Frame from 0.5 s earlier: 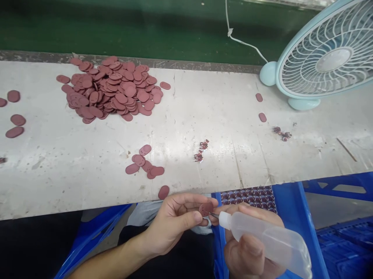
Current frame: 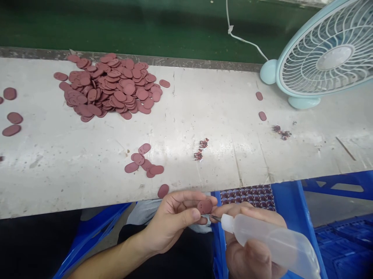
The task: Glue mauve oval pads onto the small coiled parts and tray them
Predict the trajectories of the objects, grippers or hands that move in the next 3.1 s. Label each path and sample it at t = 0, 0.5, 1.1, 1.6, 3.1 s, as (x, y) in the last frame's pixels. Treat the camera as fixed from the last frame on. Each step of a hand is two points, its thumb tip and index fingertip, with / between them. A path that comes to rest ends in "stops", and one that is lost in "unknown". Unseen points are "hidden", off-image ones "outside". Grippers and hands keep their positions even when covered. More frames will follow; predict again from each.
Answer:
clear glue bottle with needle tip: (271, 244) (264, 173) (247, 155) stops
mauve oval pad: (205, 206) (196, 205) (166, 197) (166, 194) (181, 203)
small coiled part: (198, 155) (198, 155) (198, 155) (199, 157) (190, 196)
left hand: (203, 211)/(207, 198) (195, 210)/(198, 196) (162, 200)/(168, 188) (163, 198)/(167, 187) (179, 208)/(178, 211)
right hand: (260, 238)/(253, 212) (278, 175)/(258, 162) (209, 167)/(207, 161) (196, 158)/(200, 160) (186, 207)/(185, 201)

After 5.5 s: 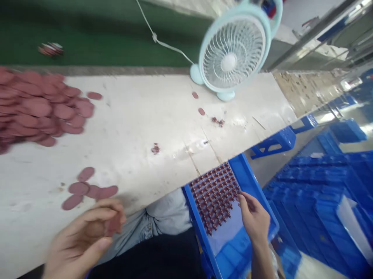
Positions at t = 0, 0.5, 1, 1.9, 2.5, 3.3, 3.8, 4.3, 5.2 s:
clear glue bottle with needle tip: (191, 149) (191, 149) (191, 149) (191, 149) (195, 182) (177, 218) (182, 221) (188, 187) (195, 145)
mauve oval pad: hidden hidden hidden (108, 217) (142, 212) (144, 216) (142, 218) (139, 219) (128, 213)
right hand: (239, 198)/(240, 194) (29, 38)/(43, 46) (41, 30)/(60, 46) (182, 162)/(172, 159) (198, 178)/(181, 176) (168, 223)/(171, 199) (181, 225)/(174, 207) unknown

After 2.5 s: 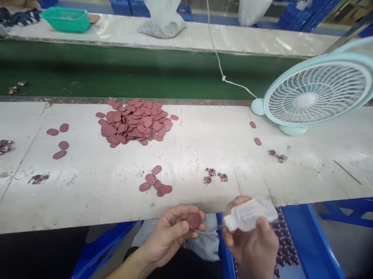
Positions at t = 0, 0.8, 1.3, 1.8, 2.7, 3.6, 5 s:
clear glue bottle with needle tip: (251, 215) (238, 243) (244, 249) (250, 218) (258, 178) stops
mauve oval pad: (194, 220) (198, 225) (197, 226) (196, 226) (184, 215) (192, 221) (194, 217)
small coiled part: (223, 177) (223, 177) (223, 177) (223, 177) (226, 181) (198, 220) (200, 215)
left hand: (190, 223)/(196, 211) (195, 230)/(201, 215) (195, 230)/(202, 216) (193, 230)/(200, 216) (181, 217)/(187, 206) (192, 231)/(187, 221) (193, 223)/(192, 227)
right hand: (259, 213)/(237, 202) (230, 243)/(231, 222) (240, 253)/(233, 230) unknown

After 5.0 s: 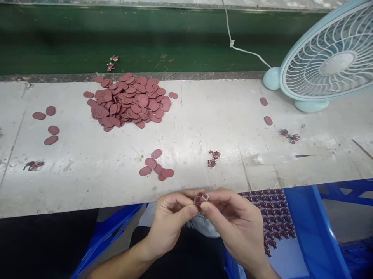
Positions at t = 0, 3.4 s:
left hand: (197, 206)/(197, 210) (169, 199)/(175, 185)
right hand: (203, 204)/(203, 199) (172, 68)/(175, 65)

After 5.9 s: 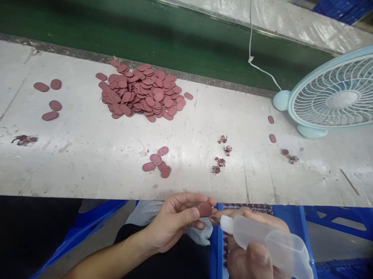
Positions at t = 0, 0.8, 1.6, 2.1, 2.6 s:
clear glue bottle with needle tip: (265, 240) (268, 172) (264, 172) stops
mauve oval pad: (204, 209) (196, 201) (192, 197) (199, 209) (201, 208)
small coiled part: (216, 169) (216, 169) (224, 196) (208, 208) (207, 204)
left hand: (202, 210)/(207, 200) (193, 201)/(199, 192) (190, 199)/(194, 189) (198, 219)/(198, 203) (198, 212)/(199, 215)
right hand: (251, 237)/(241, 205) (247, 175)/(238, 173) (222, 201)/(224, 191) (207, 219)/(202, 207) (207, 215)/(201, 203)

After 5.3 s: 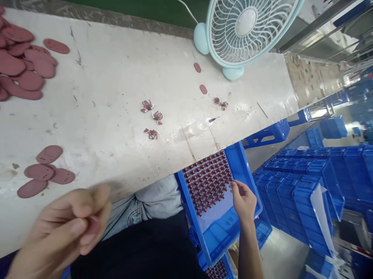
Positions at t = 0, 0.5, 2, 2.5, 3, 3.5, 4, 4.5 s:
clear glue bottle with needle tip: (195, 128) (195, 127) hidden (173, 222) (171, 219) (190, 131) (182, 131) (182, 131)
mauve oval pad: (62, 176) (135, 217) (134, 201) (133, 201) (133, 202) (123, 195) (115, 195) (123, 202)
small coiled part: (152, 134) (152, 134) (152, 134) (152, 134) (152, 134) (152, 134) (156, 138) (132, 199)
left hand: (90, 215)/(86, 220) (134, 216)/(122, 220) (119, 210)/(129, 195) (116, 211)/(128, 196) (118, 211)/(128, 196) (102, 207)/(112, 190) (88, 209)/(99, 192) (107, 219)/(109, 202)
right hand: (233, 183)/(233, 181) (214, 126)/(190, 118) unknown

